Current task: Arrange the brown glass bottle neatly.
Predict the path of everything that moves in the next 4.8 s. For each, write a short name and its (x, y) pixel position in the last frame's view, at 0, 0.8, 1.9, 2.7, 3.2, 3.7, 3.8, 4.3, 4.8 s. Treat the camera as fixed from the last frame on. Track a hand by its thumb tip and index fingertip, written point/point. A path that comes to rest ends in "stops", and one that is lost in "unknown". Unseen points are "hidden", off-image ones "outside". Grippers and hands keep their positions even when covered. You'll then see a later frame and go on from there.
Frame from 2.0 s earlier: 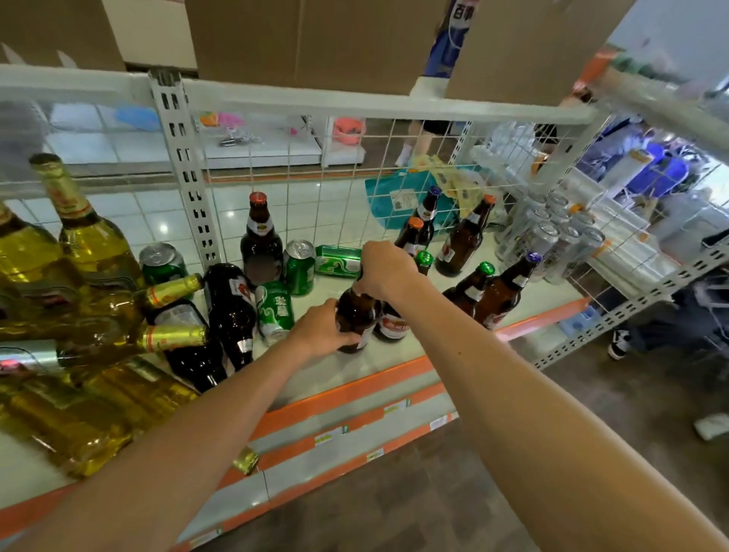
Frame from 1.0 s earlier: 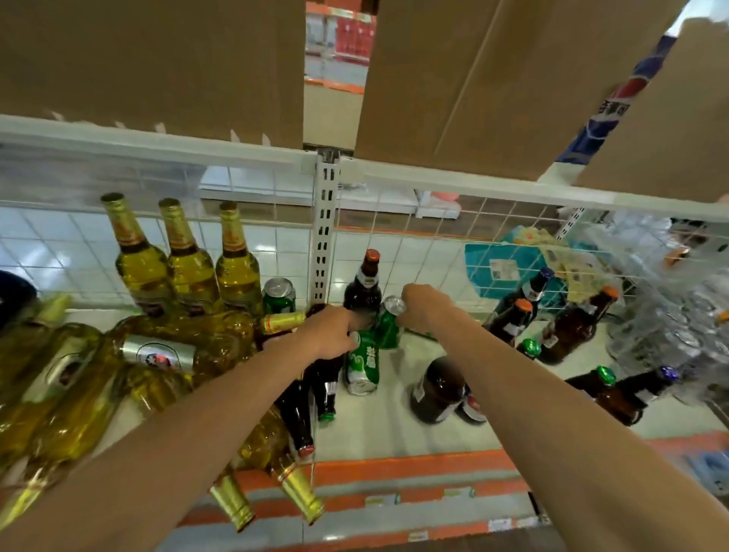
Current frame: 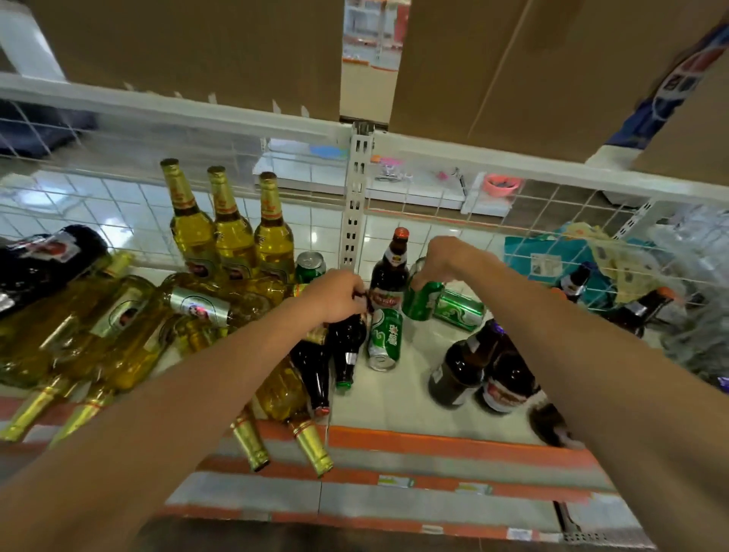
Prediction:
green beer can: (423, 294) outside outside outside outside stops
left hand: (366, 304)/(364, 290) outside outside outside outside (7, 243)/(21, 212) (54, 263)/(70, 235) (11, 262)/(23, 243) (29, 252)/(38, 241)
right hand: (411, 289)/(431, 272) outside outside outside outside (22, 269)/(87, 267) (67, 291)/(109, 278) (58, 315)/(104, 333) outside/(2, 302)

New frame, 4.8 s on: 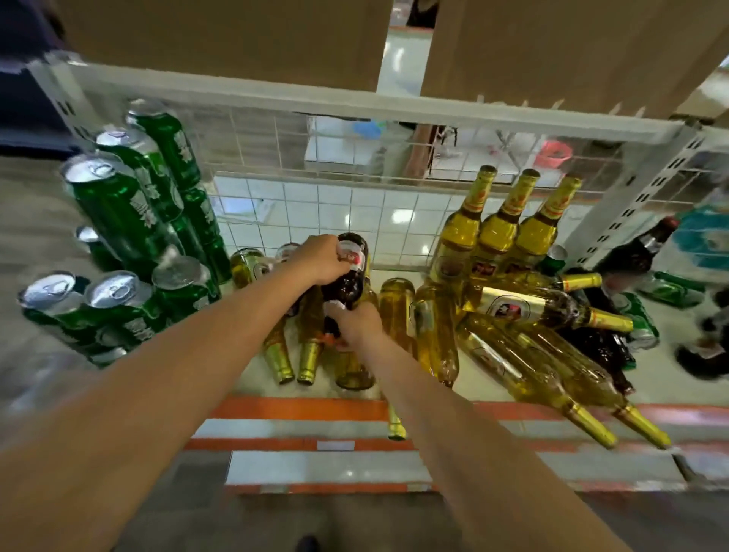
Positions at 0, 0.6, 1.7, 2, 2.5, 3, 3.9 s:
brown glass bottle with orange cap: (344, 285) (395, 263) outside outside outside outside outside
left hand: (353, 264)/(341, 252) (382, 297)/(376, 249) outside outside outside outside (700, 295)/(692, 298)
right hand: (325, 306)/(332, 313) (407, 255)/(426, 269) outside outside outside outside (721, 250)/(716, 242)

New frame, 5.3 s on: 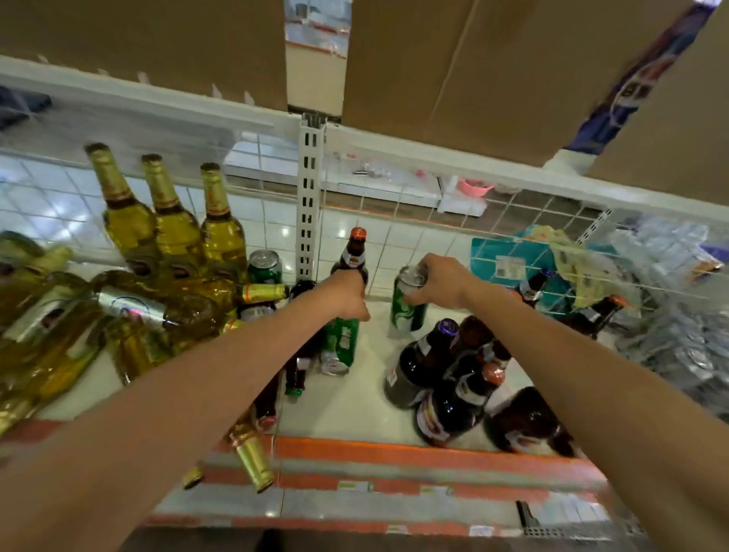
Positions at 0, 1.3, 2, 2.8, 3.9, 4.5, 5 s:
green beer can: (408, 299) outside outside outside outside stops
left hand: (370, 319)/(357, 310) outside outside outside outside outside outside
right hand: (403, 297)/(419, 273) outside outside outside outside outside outside

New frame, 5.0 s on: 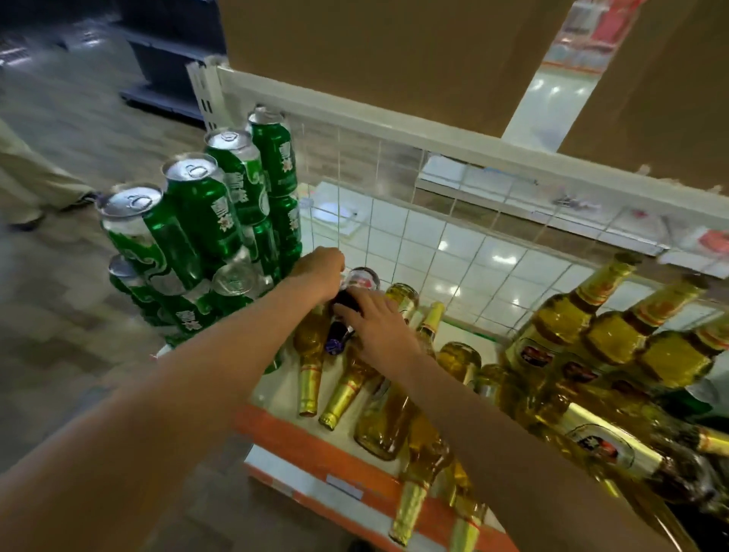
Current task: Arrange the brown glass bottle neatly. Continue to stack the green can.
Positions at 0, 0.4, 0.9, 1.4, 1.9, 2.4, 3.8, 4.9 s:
brown glass bottle with blue cap: (351, 303) (368, 285) (407, 257) outside hidden outside outside outside
left hand: (327, 281)/(339, 267) (330, 263)/(343, 253) (392, 301)/(389, 248) outside outside outside outside outside
right hand: (356, 345)/(339, 305) (369, 302)/(371, 269) (412, 231)/(433, 220) outside unknown

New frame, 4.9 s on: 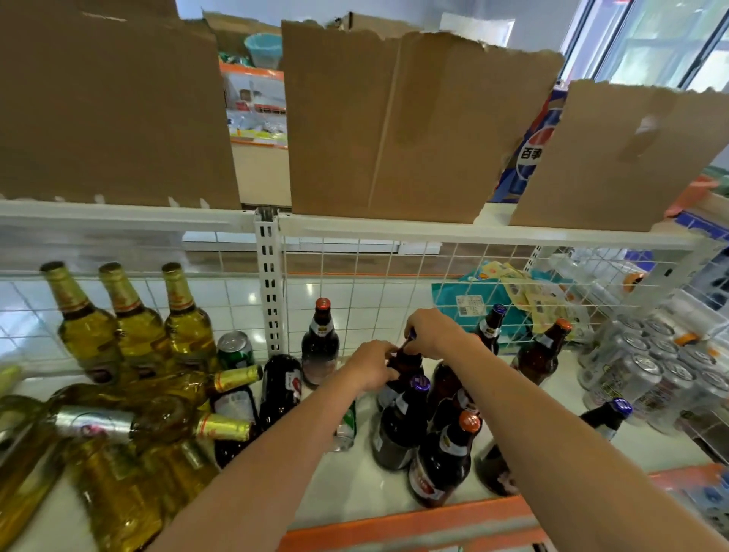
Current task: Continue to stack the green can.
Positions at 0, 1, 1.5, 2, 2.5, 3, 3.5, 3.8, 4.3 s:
brown glass bottle with blue cap: (400, 370) (422, 350) (422, 350) (422, 350) (422, 350) (416, 368) (402, 366) (398, 357) (398, 357)
brown glass bottle with orange cap: (540, 354) (553, 363) (549, 370) (509, 398) (502, 397) stops
brown glass bottle with blue cap: (487, 332) (487, 332) (487, 332) (487, 332) (487, 345) (480, 346) (428, 349) (428, 340) (428, 340)
brown glass bottle with purple cap: (601, 421) (601, 421) (601, 421) (601, 421) (601, 421) (601, 421) (601, 421) (601, 421) (608, 455)
left hand: (396, 376)/(397, 350) (538, 325)/(538, 315) (539, 363)/(529, 345) (505, 339)/(503, 326) (442, 318)/(434, 307) (423, 356)/(408, 348) (411, 352)/(403, 339) (433, 320)/(424, 315) (614, 422)/(588, 402)
right hand: (407, 349)/(410, 337) (563, 333)/(560, 326) (554, 344)/(561, 337) (517, 368)/(534, 364) (505, 317)/(518, 316) (485, 319)/(486, 311) (433, 321)/(429, 309) (444, 311)/(437, 291) (604, 430)/(599, 414)

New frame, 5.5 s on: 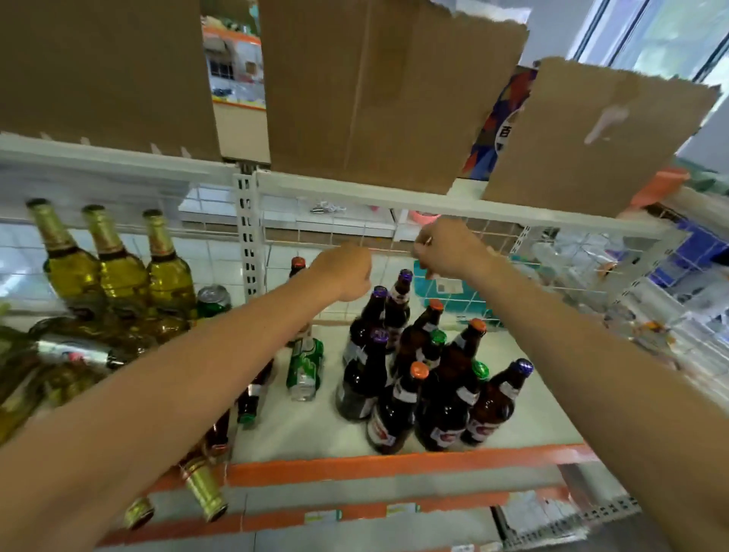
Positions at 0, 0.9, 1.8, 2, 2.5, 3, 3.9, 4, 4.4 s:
green beer can: (304, 368) (292, 366) (148, 351) outside outside outside outside outside outside
left hand: (363, 281)/(357, 286) (266, 364)/(278, 361) (68, 389)/(50, 354) outside outside outside outside outside outside
right hand: (415, 245)/(421, 259) (280, 385)/(300, 372) (117, 344)/(155, 310) outside outside outside outside outside outside

